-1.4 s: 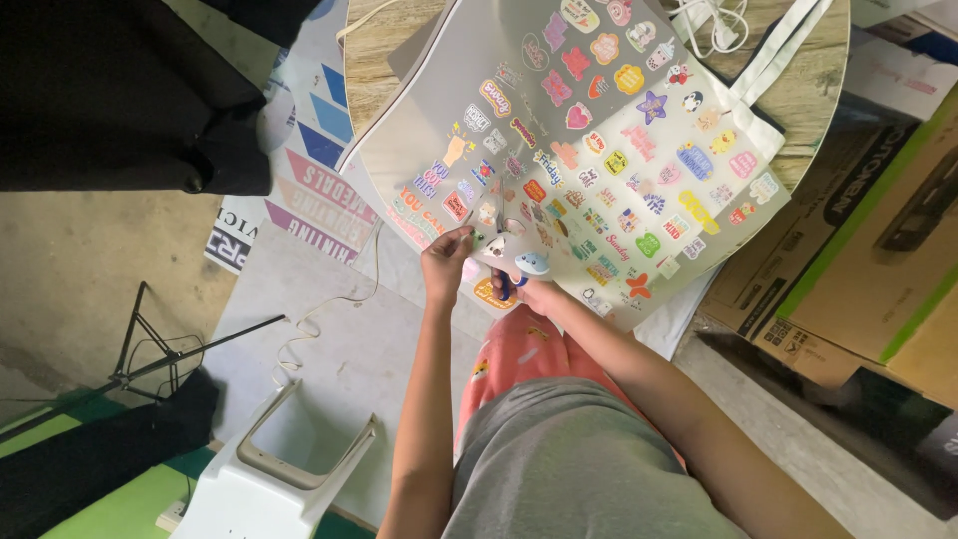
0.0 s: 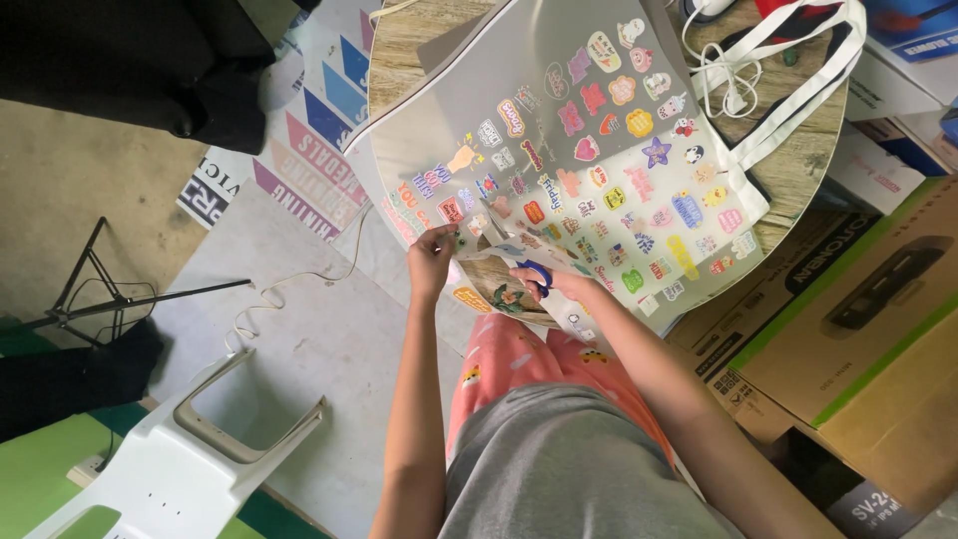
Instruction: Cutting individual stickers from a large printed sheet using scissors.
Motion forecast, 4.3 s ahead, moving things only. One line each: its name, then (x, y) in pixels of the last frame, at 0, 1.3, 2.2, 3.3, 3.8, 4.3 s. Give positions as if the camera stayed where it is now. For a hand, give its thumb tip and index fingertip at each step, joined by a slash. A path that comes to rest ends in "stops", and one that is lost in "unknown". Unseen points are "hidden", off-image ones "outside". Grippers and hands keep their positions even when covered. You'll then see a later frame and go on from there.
blue-handled scissors: (530, 271) (565, 274) (862, 296) outside outside outside
large printed sticker sheet: (554, 165) (744, 82) stops
small strip of animal stickers: (516, 258) (535, 237) (894, 221) outside outside outside
left hand: (451, 237)/(454, 228) (491, 219)/(485, 190) (839, 169)/(870, 140) outside outside outside
right hand: (511, 274)/(526, 284) (552, 265)/(550, 279) (894, 279)/(848, 260) outside outside outside

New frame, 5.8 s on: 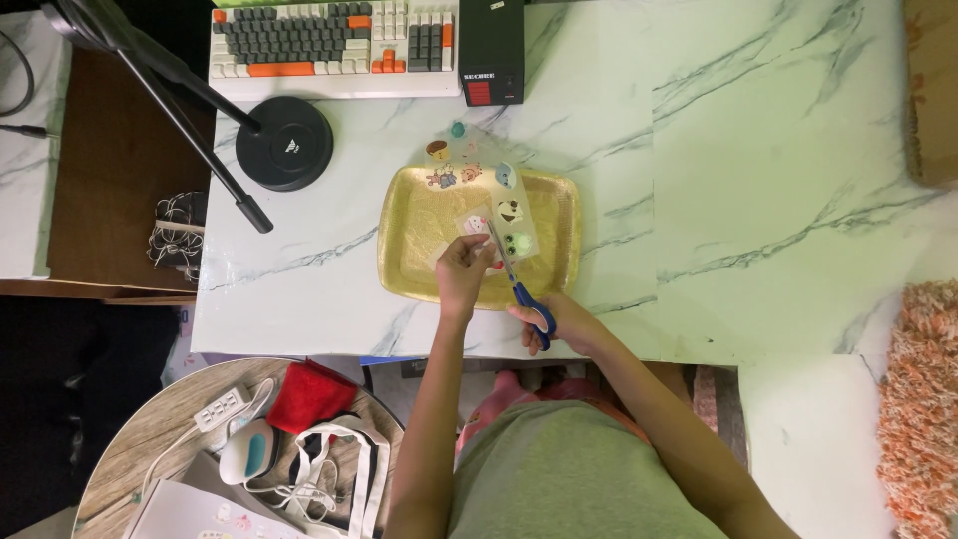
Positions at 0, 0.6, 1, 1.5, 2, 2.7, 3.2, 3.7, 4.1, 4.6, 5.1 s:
blue-handled scissors: (518, 287) (558, 269) (568, 277) (550, 284) (560, 302) (555, 313) (560, 322) (578, 328) (562, 323) (556, 316) (564, 320)
small strip of animal stickers: (482, 187) (489, 173) (498, 172) (521, 179) (540, 198) (537, 216) (545, 226) (530, 211) (535, 217) (551, 227) (554, 231)
left hand: (492, 246)/(488, 239) (525, 236)/(495, 217) (504, 205)/(497, 197) (496, 241)/(502, 205) (509, 263)/(526, 224) (501, 278)/(521, 244) (504, 299)/(525, 259) (499, 263)/(492, 251) (496, 253)/(494, 242) (516, 267)/(513, 255) (514, 274)/(513, 262)
right hand: (511, 310)/(525, 329) (546, 292)/(556, 316) (559, 297)/(558, 314) (547, 308)/(553, 327) (558, 327)/(568, 341) (559, 340)/(572, 352) (564, 349)/(580, 358) (577, 357)/(596, 367) (565, 345)/(573, 366) (556, 337)/(561, 360) (560, 343)/(572, 359)

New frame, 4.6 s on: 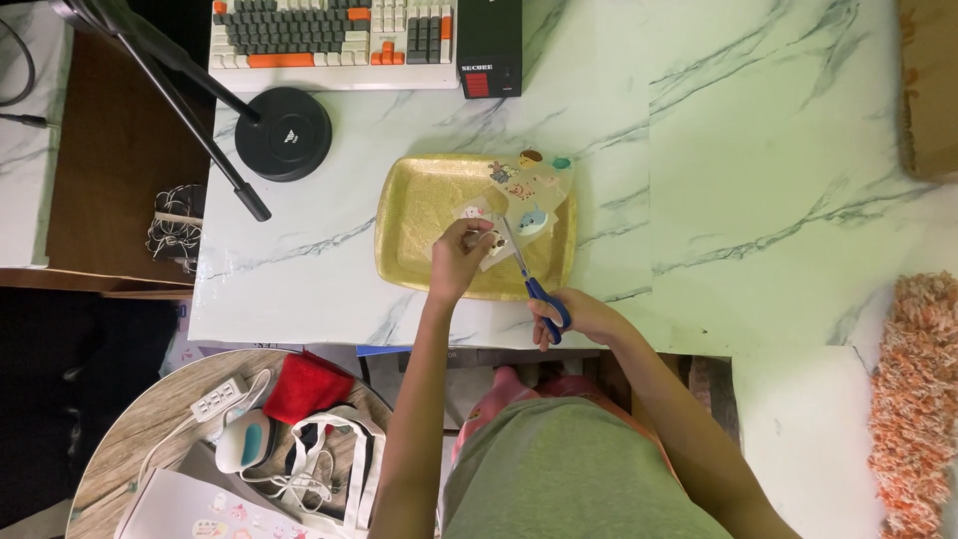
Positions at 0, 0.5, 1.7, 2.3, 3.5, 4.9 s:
blue-handled scissors: (531, 281) (540, 287) (560, 283) (520, 277) (522, 280) (526, 292)
small strip of animal stickers: (524, 198) (527, 201) (517, 195) (507, 209) (509, 215) (518, 238)
left hand: (491, 238)/(489, 227) (490, 244)/(489, 234) (484, 211)/(481, 202) (474, 233)/(468, 219) (477, 238)/(474, 221) (467, 230)/(462, 222)
right hand: (531, 301)/(538, 325) (536, 308)/(549, 325) (556, 301)/(566, 327) (519, 294)/(526, 323) (520, 298)/(526, 318) (526, 317)/(538, 332)

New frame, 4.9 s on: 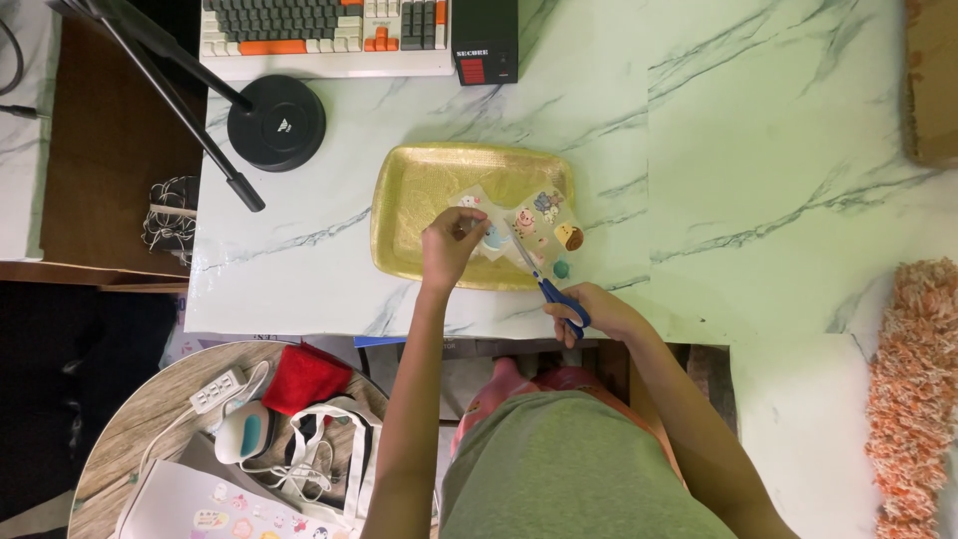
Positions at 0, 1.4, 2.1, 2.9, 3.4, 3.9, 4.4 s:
small strip of animal stickers: (536, 229) (557, 250) (485, 177) (509, 201) (509, 196) (514, 194) (527, 205)
left hand: (485, 223)/(479, 215) (491, 241)/(488, 220) (488, 216)/(487, 214) (528, 236)/(524, 226) (520, 233)/(517, 226) (507, 227)/(504, 218) (506, 230)/(492, 216)
right hand: (546, 307)/(558, 322) (548, 292)/(554, 308) (539, 319)/(546, 341) (537, 283)/(536, 304) (534, 287)/(536, 306) (533, 291)/(537, 306) (537, 298)/(542, 313)

